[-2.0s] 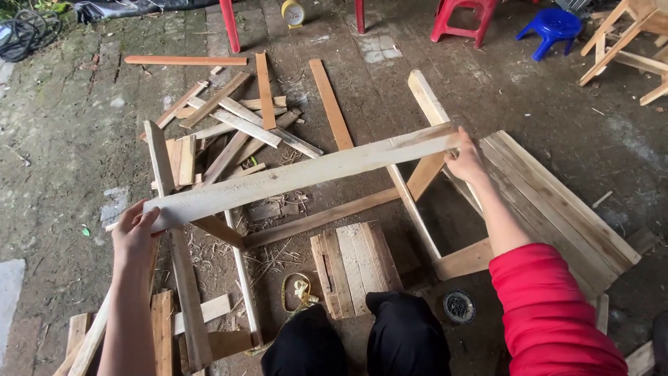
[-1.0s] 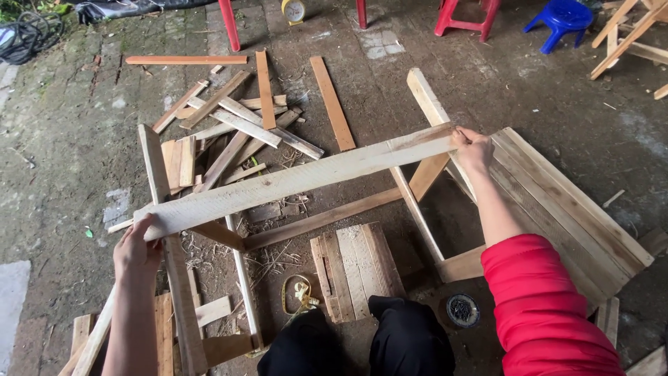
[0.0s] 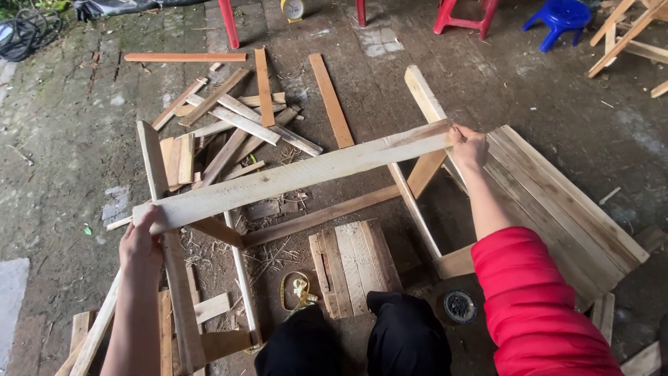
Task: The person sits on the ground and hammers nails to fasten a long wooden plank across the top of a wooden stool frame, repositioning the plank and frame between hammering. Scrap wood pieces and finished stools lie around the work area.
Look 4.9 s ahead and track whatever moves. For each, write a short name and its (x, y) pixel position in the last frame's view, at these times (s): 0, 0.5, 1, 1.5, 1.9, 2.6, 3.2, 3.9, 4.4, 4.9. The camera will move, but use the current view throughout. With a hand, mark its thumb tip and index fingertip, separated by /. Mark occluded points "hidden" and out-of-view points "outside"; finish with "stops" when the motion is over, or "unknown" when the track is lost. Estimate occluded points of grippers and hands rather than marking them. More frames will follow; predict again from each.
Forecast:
long pale wooden plank: (293, 175) (293, 175) (298, 174) (309, 169) (312, 169) (312, 167) (311, 167) (312, 166) (295, 172) (291, 173)
left hand: (157, 205)/(141, 207) (150, 206)/(148, 208) (153, 204)/(148, 206) (144, 208)/(152, 205) (148, 209)/(144, 200) (155, 208)/(158, 209) (150, 207)/(151, 202) (154, 201)/(155, 196) (153, 212)/(142, 207) (149, 212)/(136, 204)

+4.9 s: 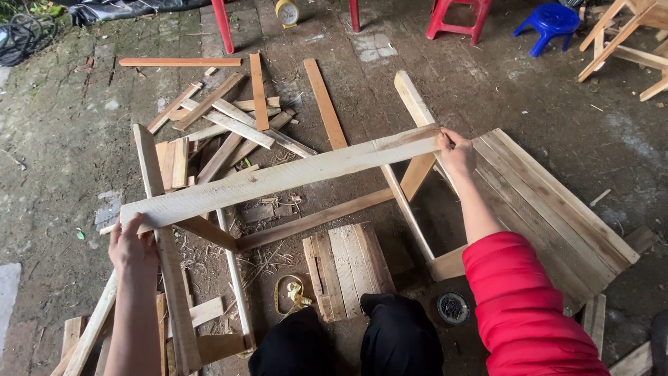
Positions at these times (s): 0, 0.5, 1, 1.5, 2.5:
long pale wooden plank: (282, 176) (282, 179) (306, 168) (304, 170) (284, 180)
left hand: (139, 217)/(126, 209) (152, 199)/(108, 195) (144, 221)/(129, 219) (152, 221)/(145, 218) (392, 171)/(394, 147)

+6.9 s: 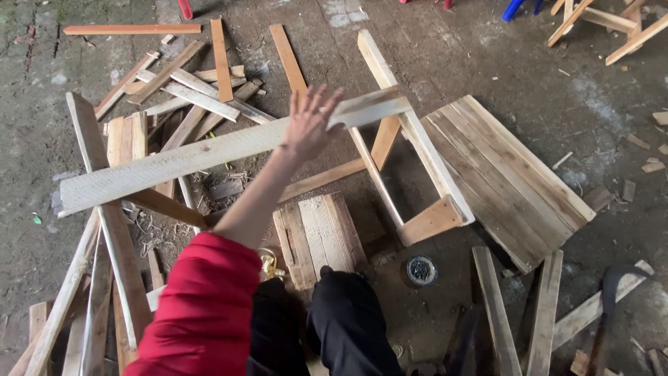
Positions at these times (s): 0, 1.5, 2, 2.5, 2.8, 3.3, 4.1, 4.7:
long pale wooden plank: (240, 145) (240, 149) (235, 159) (235, 157) (234, 158) (232, 160) (234, 164) (232, 167)
claw hammer with dark handle: hidden hidden (429, 168) (398, 153) (387, 152) (383, 160) (386, 158) (381, 153)
left hand: (344, 124)/(343, 91) (333, 152)/(336, 129) (354, 155)/(365, 117) (347, 138)/(369, 113) (343, 136)/(366, 113) (342, 136)/(364, 114) (343, 145)/(365, 115) (343, 144)/(364, 112)

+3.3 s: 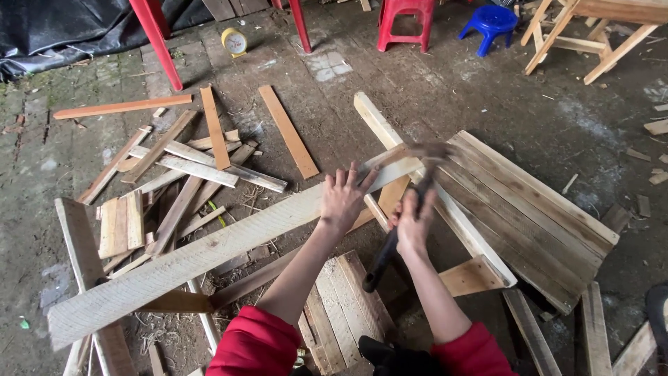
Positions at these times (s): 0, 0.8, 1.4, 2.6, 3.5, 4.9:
claw hammer with dark handle: (404, 216) (407, 215) (401, 210) (412, 209) (410, 211) (477, 197)
left hand: (354, 194)/(374, 168) (355, 201)/(375, 168) (355, 200)/(373, 166) (353, 192)/(376, 167) (357, 191)/(378, 167) (427, 179)/(429, 162)
right hand: (417, 191)/(434, 180) (418, 193)/(436, 182) (410, 185)/(428, 171) (422, 182)/(448, 171) (423, 182)/(445, 170) (450, 171)/(450, 145)

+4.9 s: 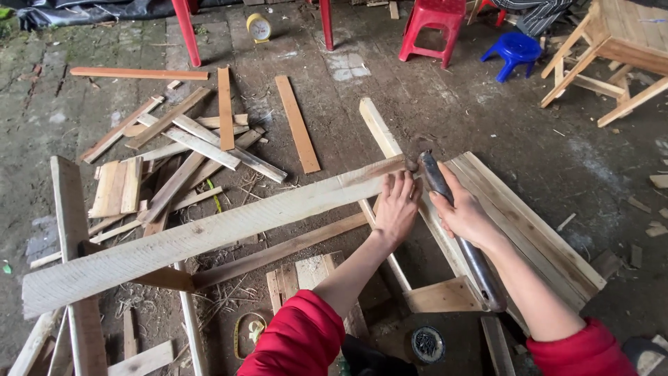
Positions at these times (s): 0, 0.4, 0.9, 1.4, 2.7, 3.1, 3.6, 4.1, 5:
claw hammer with dark handle: (457, 225) (466, 230) (455, 223) (453, 214) (450, 217) (441, 212) (428, 227) (418, 230) (401, 230)
left hand: (412, 199)/(418, 181) (410, 202)/(411, 183) (408, 199)/(409, 180) (407, 202)/(412, 181) (403, 207)/(412, 185) (402, 208)/(411, 186) (391, 190)/(388, 166) (385, 193)/(380, 162) (375, 189)/(378, 162)
right hand: (434, 195)/(438, 169) (441, 202)/(444, 175) (434, 196)/(438, 169) (437, 187)/(447, 158) (433, 191)/(444, 164) (427, 184)/(441, 160) (418, 194)/(431, 175) (426, 198)/(447, 182) (417, 206)/(443, 196)

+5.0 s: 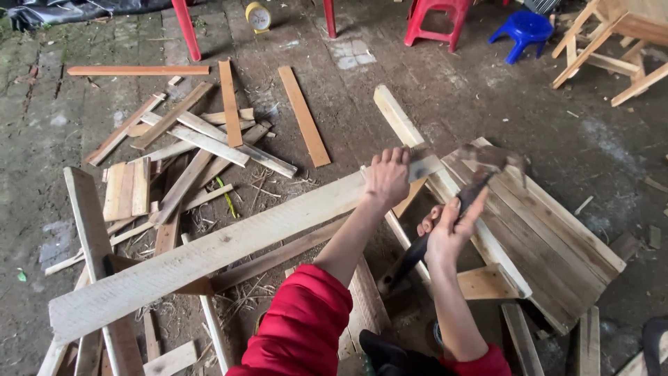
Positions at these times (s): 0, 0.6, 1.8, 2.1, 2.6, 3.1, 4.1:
long pale wooden plank: (249, 236) (249, 234) (250, 243) (249, 245) (243, 249) (248, 246) (249, 241)
claw hammer with dark handle: (438, 223) (427, 217) (427, 216) (425, 215) (421, 210) (424, 209) (445, 223)
right hand: (455, 199)/(483, 186) (446, 189)/(476, 176) (444, 182)/(472, 167) (443, 185)/(472, 175) (436, 186)/(460, 174) (431, 181)/(457, 165) (450, 193)/(474, 172)

